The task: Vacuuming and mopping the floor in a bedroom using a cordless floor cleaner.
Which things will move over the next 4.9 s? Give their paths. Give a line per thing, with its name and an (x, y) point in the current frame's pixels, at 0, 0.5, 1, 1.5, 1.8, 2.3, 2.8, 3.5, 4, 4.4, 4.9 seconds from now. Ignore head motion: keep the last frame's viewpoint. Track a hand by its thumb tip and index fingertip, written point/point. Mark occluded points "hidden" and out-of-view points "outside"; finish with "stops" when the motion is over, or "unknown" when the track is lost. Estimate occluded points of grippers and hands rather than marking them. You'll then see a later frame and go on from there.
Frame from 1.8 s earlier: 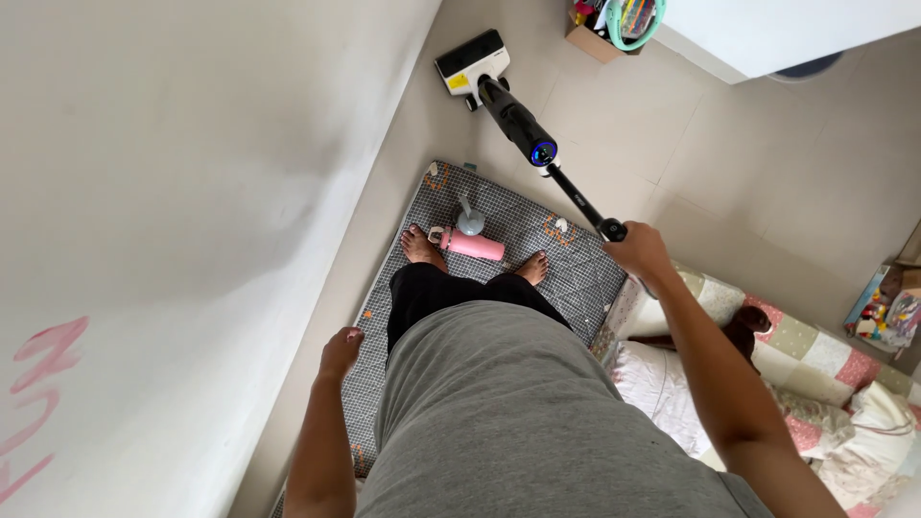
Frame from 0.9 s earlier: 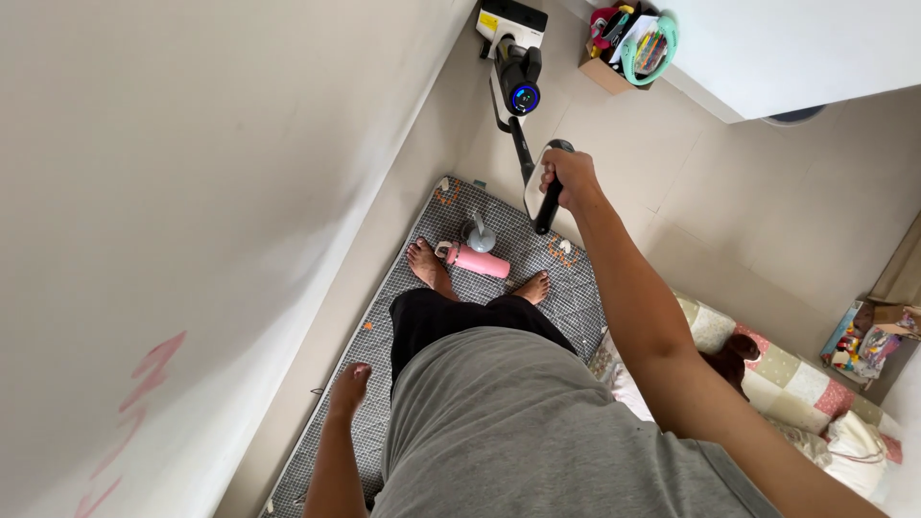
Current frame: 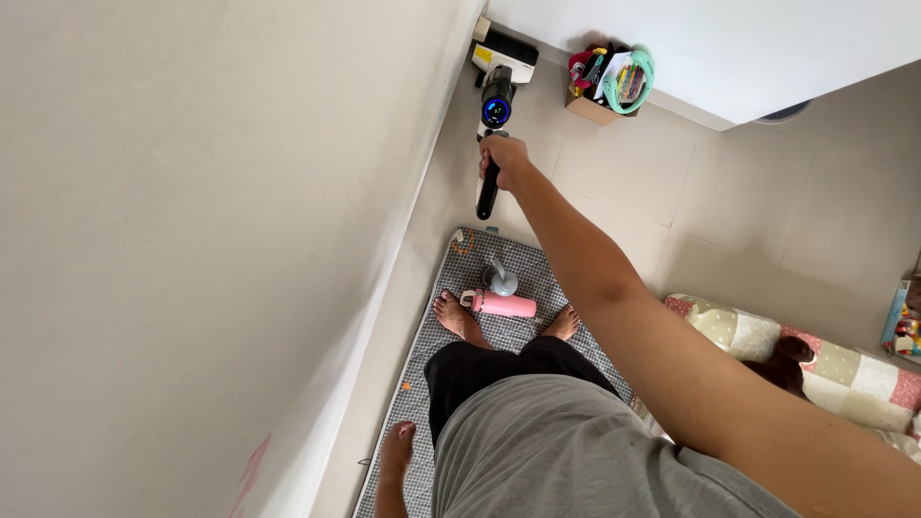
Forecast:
cordless floor cleaner: (497, 101) (475, 155) (462, 209) (458, 225) (463, 212) (476, 168) (487, 126) (490, 108) (481, 171) (469, 221) (465, 231)
left hand: (413, 422)/(412, 421) (416, 415)/(416, 414) (422, 421)/(419, 421) (425, 419)/(421, 419) (427, 418)/(425, 418) (432, 418)/(429, 418) (430, 419)/(428, 418) (430, 418)/(428, 418) (430, 410)/(428, 410) (434, 424)/(430, 423) (436, 429)/(436, 429)
right hand: (480, 150)/(491, 150) (466, 224)/(475, 229) (458, 306)/(466, 309) (453, 331)/(466, 334) (460, 313)/(469, 315) (478, 252)/(487, 254) (477, 196)/(485, 198) (468, 176)/(475, 177) (462, 268)/(468, 272) (446, 336)/(453, 336) (451, 345)/(460, 348)

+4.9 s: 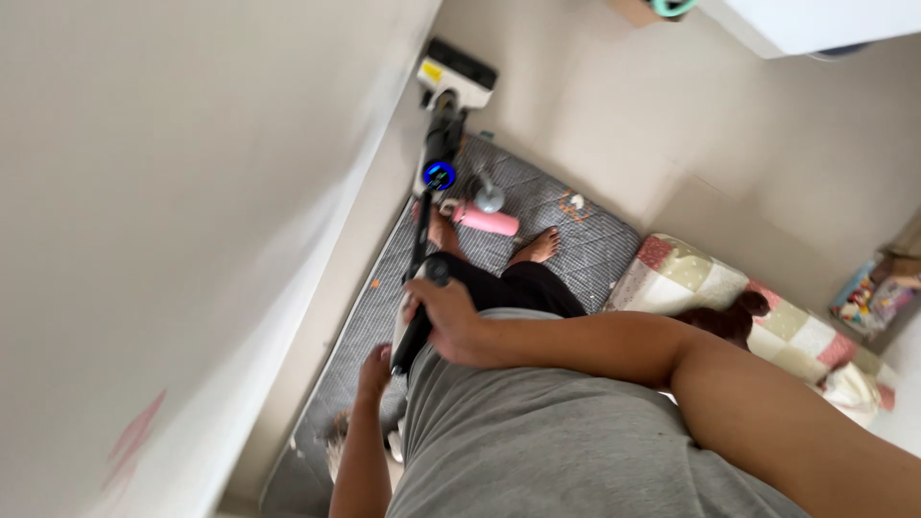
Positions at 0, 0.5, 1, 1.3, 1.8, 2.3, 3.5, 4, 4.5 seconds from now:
cordless floor cleaner: (442, 155) (465, 119) (559, 66) (679, 35) (722, 35) (667, 2) outside (591, 19) (578, 36)
left hand: (391, 344)/(391, 342) (410, 345)/(407, 344) (447, 341)/(443, 340) (528, 330)/(519, 331) (621, 311)/(613, 313) (574, 215)/(567, 215) (676, 182)/(663, 187) (701, 185)/(693, 191) (727, 171)/(721, 177)
right hand: (407, 286)/(416, 290) (468, 207)/(478, 216) (596, 151)/(611, 159) (741, 128)/(754, 133) (906, 111)/(916, 105) outside outside outside outside

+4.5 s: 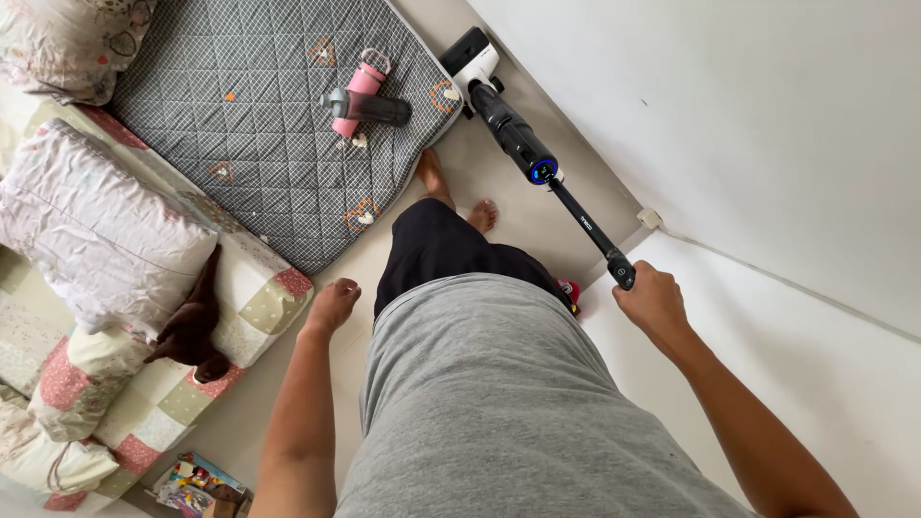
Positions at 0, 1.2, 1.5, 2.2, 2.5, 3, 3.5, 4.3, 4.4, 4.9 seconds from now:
cordless floor cleaner: (518, 141) (452, 50) (431, 22) (457, 56) (496, 103) (553, 184) (566, 227) (503, 263) (494, 263) (463, 300)
left hand: (358, 289)/(354, 288) (336, 339)/(332, 336) (336, 363)/(331, 361) (335, 348)/(332, 345) (332, 322)/(329, 318) (341, 304)/(337, 302) (338, 309)/(335, 306) (291, 236)/(290, 230) (279, 227)/(279, 221) (301, 212)/(302, 206)
right hand: (619, 290)/(632, 288) (531, 154)/(533, 149) (497, 117)/(499, 113) (545, 179)/(557, 170) (598, 242)/(610, 237) (665, 352)/(676, 349) (658, 416)/(670, 407) (455, 428)/(462, 429) (433, 422)/(438, 424) (363, 432)/(370, 435)

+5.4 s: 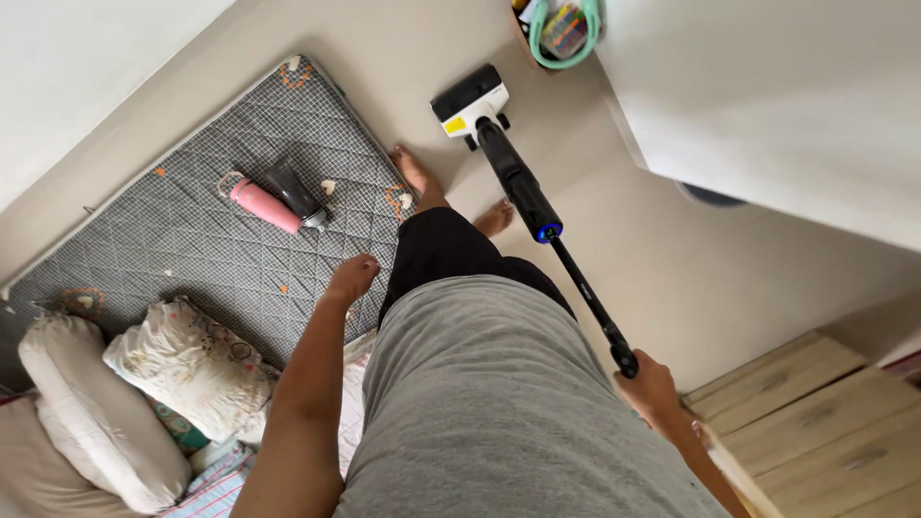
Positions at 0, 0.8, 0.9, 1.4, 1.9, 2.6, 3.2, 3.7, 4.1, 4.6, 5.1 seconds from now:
cordless floor cleaner: (522, 187) (519, 141) (503, 113) (497, 71) (558, 207) (566, 276) (548, 231) (570, 207) (574, 215) (512, 251) (526, 256)
left hand: (377, 264)/(375, 263) (376, 284)/(370, 279) (368, 277)/(364, 272) (369, 286)/(363, 282) (394, 273)/(386, 266) (400, 249)/(394, 246) (351, 145)/(347, 143) (339, 134)/(335, 130) (338, 130)/(335, 126) (370, 127)/(367, 119) (389, 120)/(385, 114)
right hand: (618, 373)/(625, 369) (586, 295)/(597, 290) (573, 260)/(584, 257) (555, 207)/(559, 200) (605, 372)/(613, 366) (561, 460)/(569, 460) (483, 383)/(484, 387) (490, 337)/(491, 338) (478, 332)/(476, 336) (387, 377)/(385, 386) (411, 363)/(409, 366)

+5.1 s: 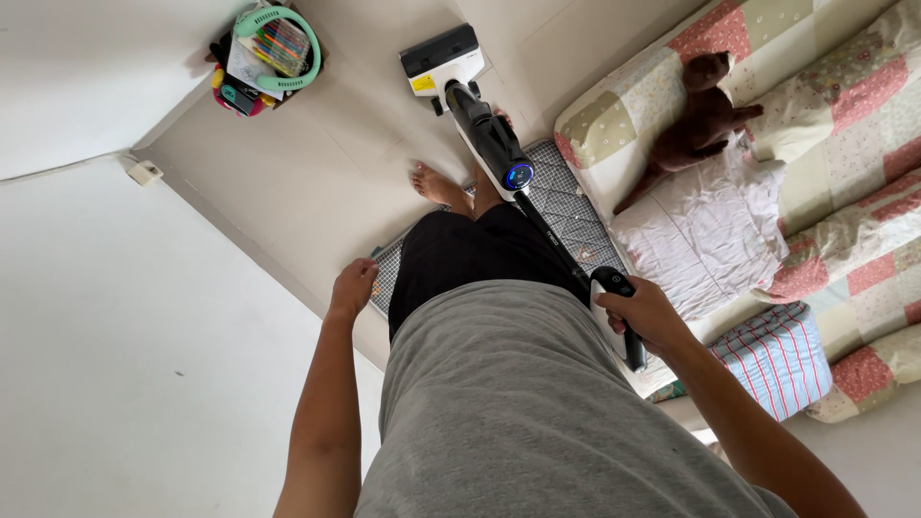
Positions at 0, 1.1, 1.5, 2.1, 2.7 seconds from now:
cordless floor cleaner: (497, 147) outside outside outside outside
left hand: (375, 265)/(372, 263) (345, 279)/(344, 276) (324, 206)/(322, 206) (298, 88)/(294, 90) outside
right hand: (597, 298)/(602, 295) (512, 128)/(519, 142) (570, 7)/(573, 25) outside (508, 191)/(520, 195)

